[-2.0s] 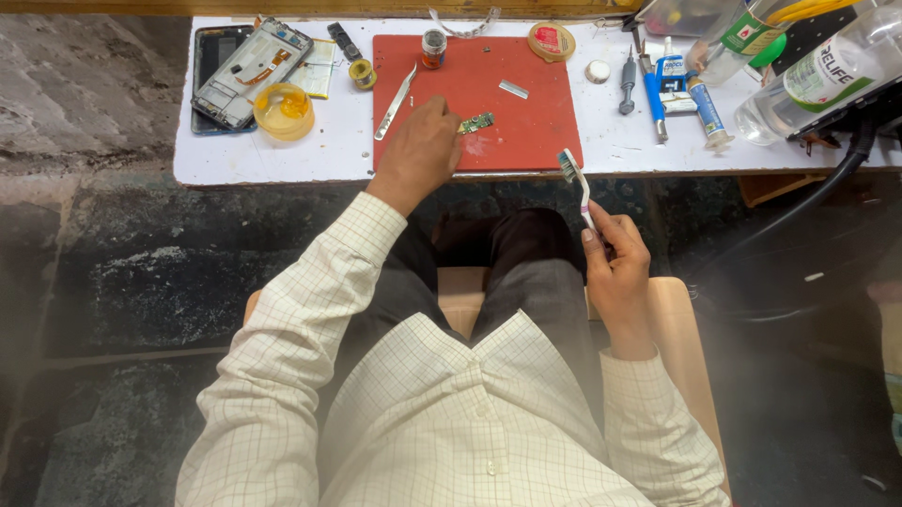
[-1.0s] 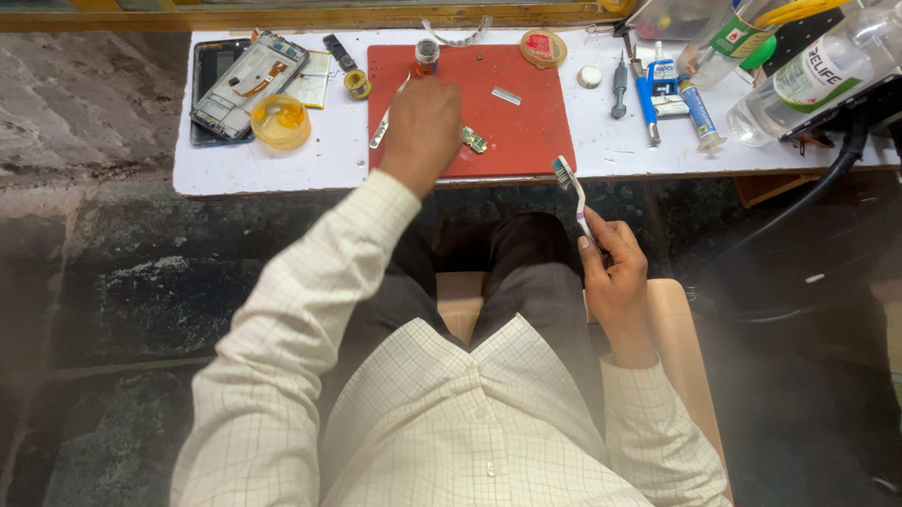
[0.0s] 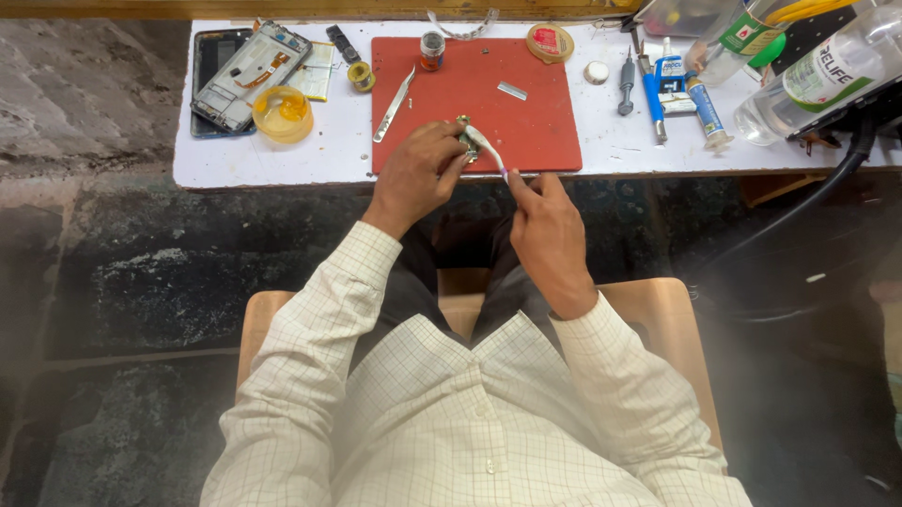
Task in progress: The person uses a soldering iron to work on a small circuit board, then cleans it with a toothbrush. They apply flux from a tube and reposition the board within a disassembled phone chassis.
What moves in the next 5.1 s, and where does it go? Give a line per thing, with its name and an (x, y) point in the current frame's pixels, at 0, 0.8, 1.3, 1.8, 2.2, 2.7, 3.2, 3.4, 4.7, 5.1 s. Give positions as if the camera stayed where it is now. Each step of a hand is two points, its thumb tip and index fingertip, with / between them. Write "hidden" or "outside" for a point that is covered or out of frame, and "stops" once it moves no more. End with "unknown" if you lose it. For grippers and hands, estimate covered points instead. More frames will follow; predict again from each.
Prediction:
small green circuit board: (468, 142) (467, 137) (466, 138) (466, 136) (467, 137) (461, 122) (467, 128) stops
white and purple toothbrush: (505, 173) (508, 172) (502, 162) (496, 162) (498, 164) (544, 178) (517, 172) (505, 165) (513, 159) (502, 165)
left hand: (463, 159)/(461, 152) (463, 156)/(462, 147) (465, 155)/(465, 145) (465, 154)/(465, 144) (465, 153)/(464, 143) (463, 143)/(455, 133) (453, 136)/(449, 114) (454, 137)/(448, 113) (457, 139)/(446, 125) (457, 139)/(446, 124)
right hand: (522, 200)/(511, 171) (526, 203)/(513, 177) (521, 190)/(510, 162) (518, 192)/(504, 163) (519, 192)/(505, 163) (553, 210)/(549, 180) (529, 200)/(525, 173) (518, 190)/(510, 166) (529, 184)/(519, 161) (520, 192)/(510, 164)

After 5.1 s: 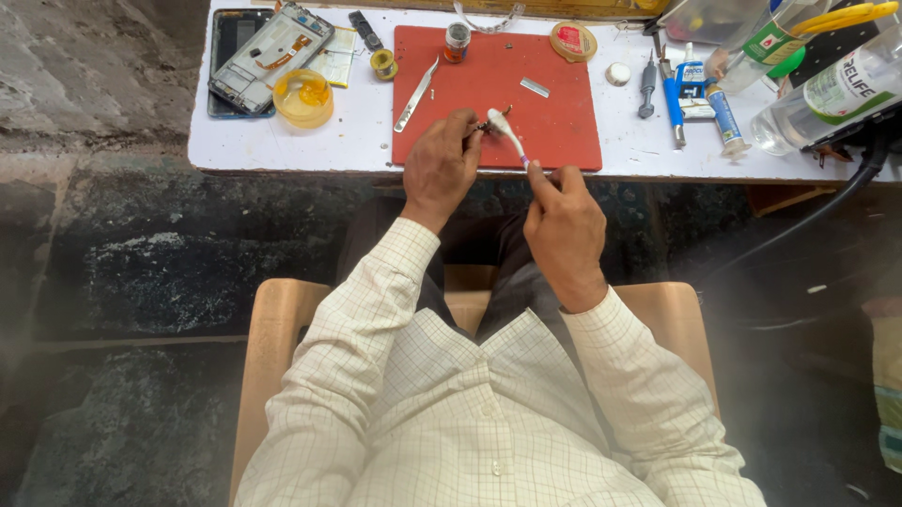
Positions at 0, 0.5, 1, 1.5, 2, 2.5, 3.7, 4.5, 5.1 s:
small green circuit board: (488, 125) (488, 125) (490, 124) (491, 124) (490, 122) (489, 122) (502, 132) stops
white and purple toothbrush: (526, 162) (529, 164) (541, 164) (536, 157) (531, 157) (526, 158) (568, 177) (564, 178) (523, 157)
left hand: (479, 133)/(470, 118) (479, 133)/(470, 119) (481, 134)/(472, 121) (482, 133)/(473, 121) (482, 132)/(472, 122) (483, 131)/(472, 122) (484, 140)/(488, 123) (488, 152)/(490, 131) (483, 156)/(488, 133)
right hand: (542, 191)/(534, 162) (543, 189)/(534, 164) (552, 184)/(545, 163) (551, 186)/(543, 160) (544, 185)/(536, 159) (541, 184)/(532, 157) (578, 207)/(577, 180) (576, 205)/(573, 178) (539, 180)/(528, 161)

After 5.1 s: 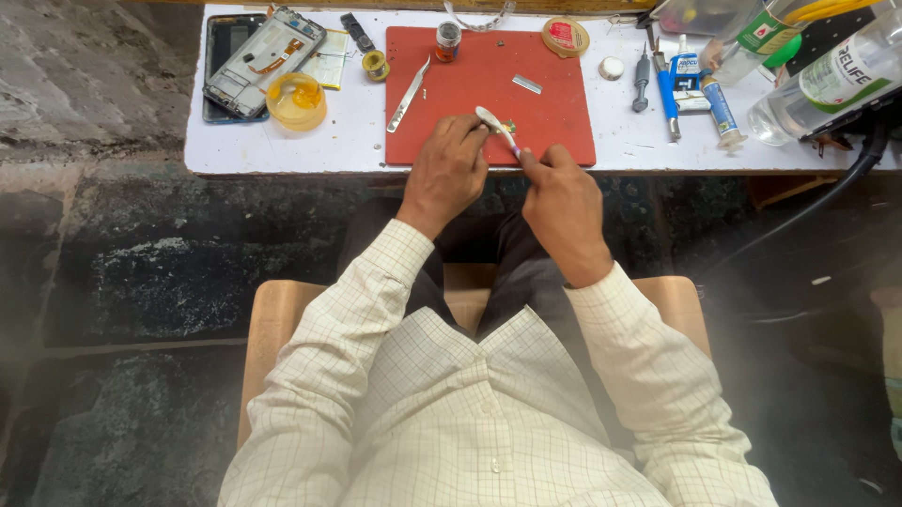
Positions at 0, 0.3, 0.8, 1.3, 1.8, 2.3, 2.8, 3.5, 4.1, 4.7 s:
white and purple toothbrush: (517, 152) (526, 174) (520, 175) (516, 168) (510, 153) (505, 149) (505, 150) (515, 181) (507, 154) (505, 156)
right hand: (534, 174)/(522, 155) (543, 203)/(531, 175) (533, 202)/(524, 178) (523, 198)/(520, 172) (518, 188)/(516, 161) (516, 176)/(513, 155) (517, 178)/(510, 157) (525, 211)/(520, 183) (518, 182)/(514, 165) (519, 189)/(514, 165)

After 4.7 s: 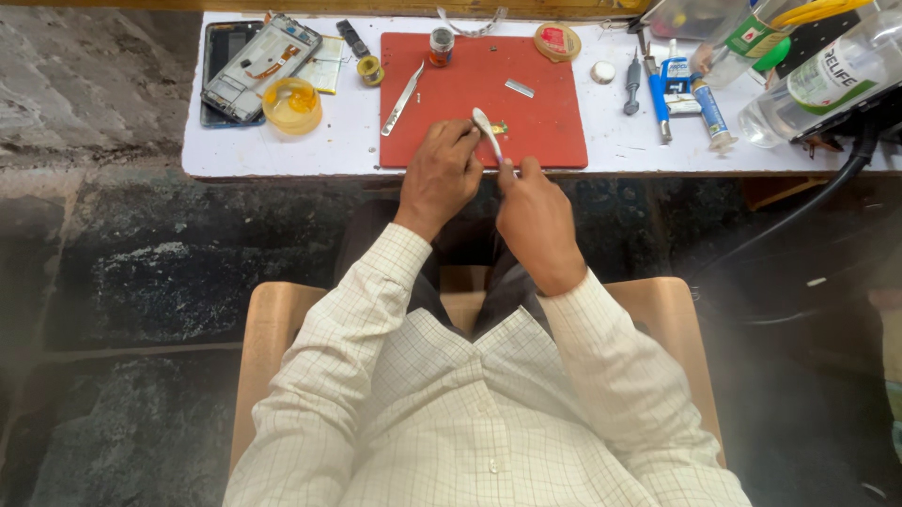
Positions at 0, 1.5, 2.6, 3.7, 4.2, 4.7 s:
white and purple toothbrush: (500, 159) (508, 176) (519, 92) stops
right hand: (514, 192)/(509, 169) (514, 205)/(509, 175) (529, 124)/(523, 98) (533, 122)/(529, 97) stops

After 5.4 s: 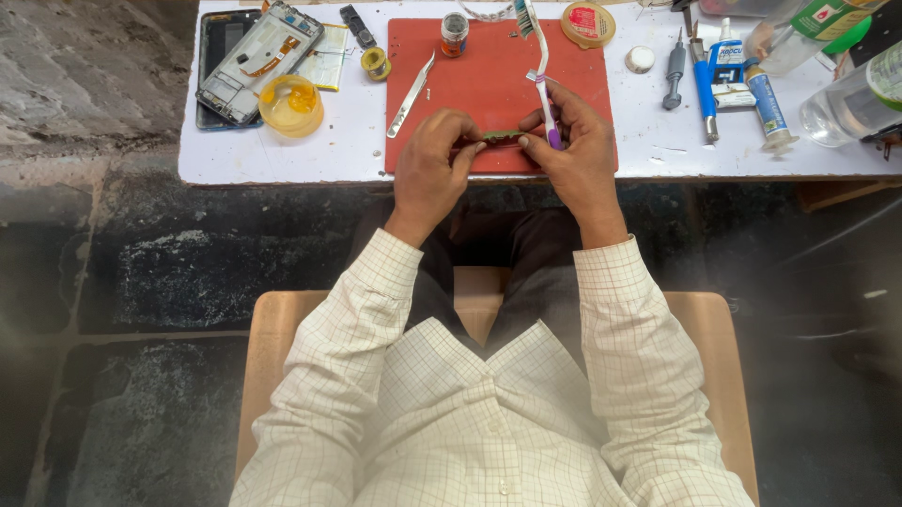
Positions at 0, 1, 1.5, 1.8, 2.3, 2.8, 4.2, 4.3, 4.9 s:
white and purple toothbrush: (540, 79) (551, 98) (532, 185) (541, 181) (540, 175) (528, 174) (502, 190) (506, 191) (571, 176)
left hand: (481, 144)/(470, 138) (487, 152)/(484, 132) (491, 157)/(487, 137) (489, 158)/(482, 132) (481, 153)/(475, 123) (480, 151)/(472, 121) (454, 138)/(476, 97) (455, 139)/(476, 99) (485, 150)/(475, 99)
right hand: (522, 140)/(539, 81) (557, 135)/(553, 104) (543, 222)/(539, 191) (545, 220)/(533, 185) (551, 207)/(540, 176) (533, 212)/(526, 179) (528, 222)/(504, 193) (536, 223)/(508, 194) (589, 194)/(581, 166)

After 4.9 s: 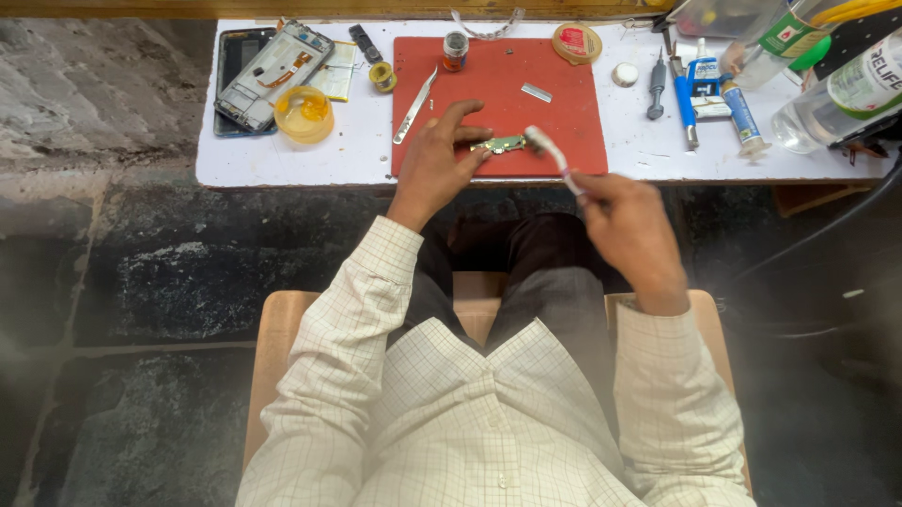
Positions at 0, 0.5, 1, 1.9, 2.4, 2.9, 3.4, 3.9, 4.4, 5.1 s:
small green circuit board: (500, 145) (499, 130) (498, 137) (535, 239) stops
white and purple toothbrush: (568, 177) (634, 73) (626, 94) stops
left hand: (488, 155)/(479, 108) (482, 131)/(472, 116) (472, 142)/(472, 134) (522, 230)/(529, 237) (531, 230)/(535, 237) (533, 237)/(539, 239) stops
right hand: (585, 192)/(576, 168) (635, 90)/(647, 70) (559, 164)/(557, 144) (542, 243)/(538, 243) (556, 251)/(549, 241) (552, 253)/(548, 246) (560, 249)/(552, 239) (557, 255)/(550, 241) stops

